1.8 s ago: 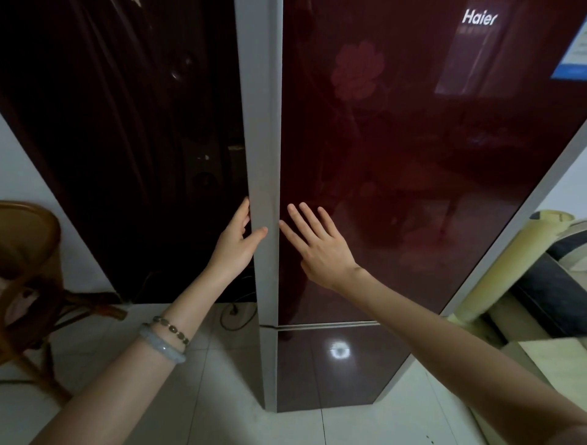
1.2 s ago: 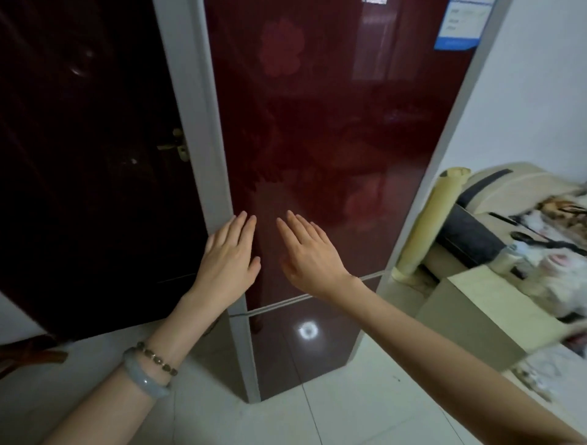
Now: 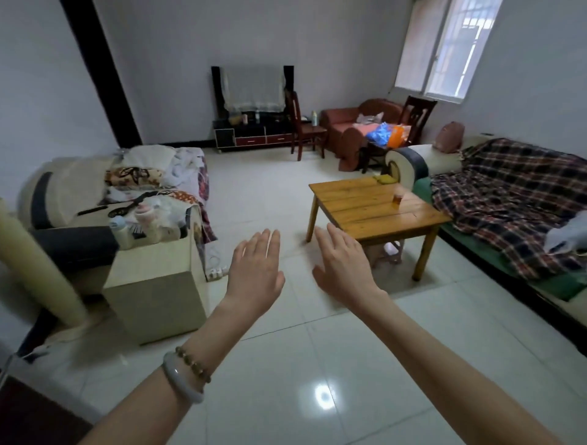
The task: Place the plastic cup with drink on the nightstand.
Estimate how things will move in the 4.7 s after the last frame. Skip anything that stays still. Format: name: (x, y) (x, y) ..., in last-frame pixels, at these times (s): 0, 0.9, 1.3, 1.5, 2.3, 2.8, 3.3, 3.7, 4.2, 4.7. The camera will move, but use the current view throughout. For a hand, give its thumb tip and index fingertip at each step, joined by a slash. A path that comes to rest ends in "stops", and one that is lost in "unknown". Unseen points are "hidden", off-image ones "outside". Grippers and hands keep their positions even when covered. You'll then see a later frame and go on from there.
left hand: (283, 265)/(274, 226) (463, 201)/(455, 171) (480, 187)/(471, 165) (488, 172)/(477, 153) (484, 142)/(474, 128) (468, 138)/(458, 126) (430, 134)/(420, 125) (413, 141)/(404, 133) (408, 177)/(395, 172) (406, 198)/(390, 194)
right hand: (322, 264)/(320, 227) (488, 202)/(495, 180) (507, 184)/(513, 165) (508, 173)/(512, 157) (500, 145)/(498, 132) (482, 139)/(478, 129) (445, 136)/(441, 128) (425, 144)/(422, 137) (414, 173)/(410, 170) (409, 196)/(401, 194)

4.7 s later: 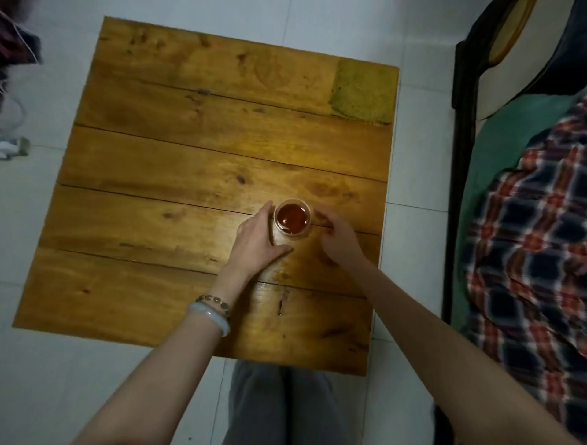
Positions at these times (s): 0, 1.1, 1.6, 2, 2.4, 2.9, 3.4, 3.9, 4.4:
clear plastic cup with amber drink: (293, 218) outside hidden hidden hidden hidden hidden hidden hidden
left hand: (295, 249)/(271, 200) (24, 332)/outside unknown
right hand: (326, 237)/(316, 212) (88, 287)/(10, 254) unknown

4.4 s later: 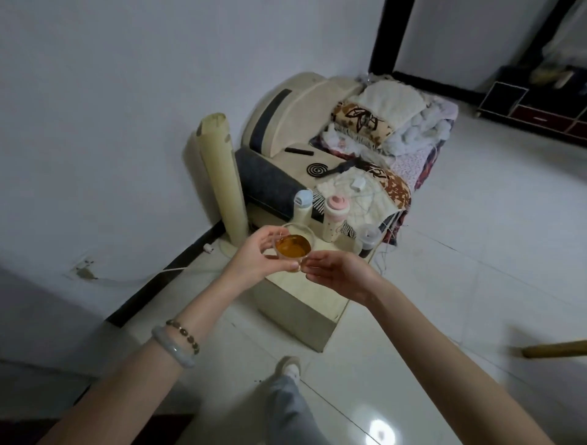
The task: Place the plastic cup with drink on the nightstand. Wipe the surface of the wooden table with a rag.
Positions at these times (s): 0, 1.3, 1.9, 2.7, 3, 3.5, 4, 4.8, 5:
clear plastic cup with amber drink: (293, 245) (319, 237) (316, 257) (316, 239) (316, 239) hidden hidden hidden hidden
left hand: (299, 266)/(290, 232) (318, 248)/(320, 229) (315, 267)/(318, 251) (324, 215)/(337, 194) (370, 181)/(390, 161) (541, 218)/outside outside unknown
right hand: (320, 267)/(303, 259) (329, 253)/(323, 246) (325, 270)/(321, 265) (349, 231)/(357, 220) (402, 206)/(413, 184) outside outside unknown

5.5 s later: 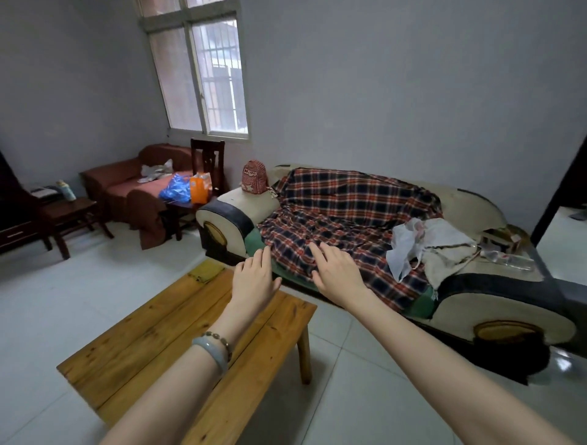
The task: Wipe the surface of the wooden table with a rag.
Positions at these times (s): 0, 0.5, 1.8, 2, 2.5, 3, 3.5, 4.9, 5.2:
yellow-green rag: (206, 271) (206, 271) (206, 271) (206, 271) (206, 271) (206, 271) (209, 273) (256, 303) (236, 313)
left hand: (282, 275)/(265, 243) (276, 247)/(258, 227) (194, 254)/(174, 249) (197, 259)/(178, 255) (203, 286)/(188, 282) (202, 297)/(189, 301) (205, 299)/(192, 304) (265, 344)/(229, 339) (265, 344)/(228, 339)
right hand: (315, 276)/(315, 248) (320, 239)/(317, 218) (227, 227)/(220, 219) (225, 234)/(218, 227) (214, 259)/(209, 254) (198, 277)/(195, 269) (201, 275)/(196, 273) (248, 309)/(243, 306) (229, 323)/(221, 318)

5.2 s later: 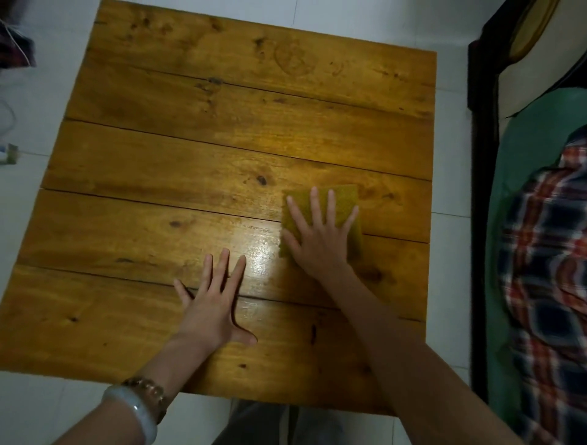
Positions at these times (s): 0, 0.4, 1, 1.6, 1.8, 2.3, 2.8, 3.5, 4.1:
yellow-green rag: (320, 223) (310, 279) (322, 268) (342, 279) (327, 251) (339, 269) (337, 275) (290, 313) (287, 327)
left hand: (261, 343)/(241, 254) (263, 344)/(228, 253) (261, 342)/(226, 251) (262, 343)/(228, 252) (263, 344)/(228, 251) (263, 343)/(228, 251) (264, 342)/(229, 251) (229, 370)/(199, 275) (226, 376)/(190, 281)
right hand: (283, 230)/(293, 199) (284, 299)/(277, 265) (294, 284)/(287, 251) (315, 293)/(306, 262) (300, 257)/(294, 228) (310, 277)/(308, 244) (309, 290)/(306, 257) (272, 343)/(252, 315) (277, 361)/(248, 337)

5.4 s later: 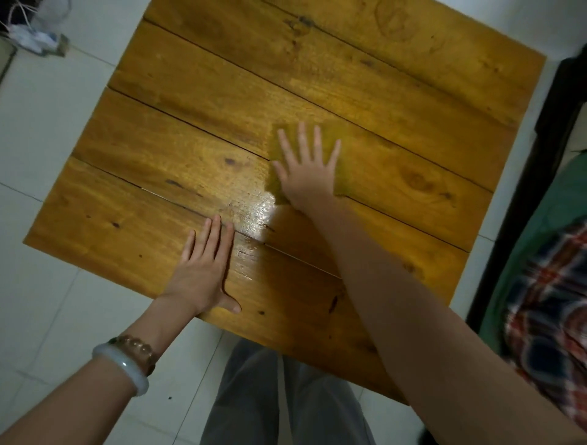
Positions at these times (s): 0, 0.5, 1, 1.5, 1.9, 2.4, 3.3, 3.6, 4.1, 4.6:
yellow-green rag: (307, 162) (405, 187) (403, 191) (352, 285) (311, 283) (422, 214) (360, 240) (365, 252) (370, 251) (383, 248)
left hand: (248, 307)/(230, 217) (239, 320)/(235, 232) (245, 312)/(240, 225) (245, 312)/(240, 225) (247, 310)/(243, 224) (257, 315)/(249, 225) (255, 312)/(252, 225) (256, 310)/(251, 225) (358, 238)/(336, 215) (365, 231)/(357, 237)
right hand: (274, 158)/(285, 127) (376, 174)/(391, 150) (380, 190)/(391, 162) (329, 296)/(327, 263) (282, 291)/(285, 258) (390, 209)/(405, 184) (328, 250)/(331, 216) (329, 243)/(346, 220) (397, 256)/(407, 252) (415, 247)/(418, 246)

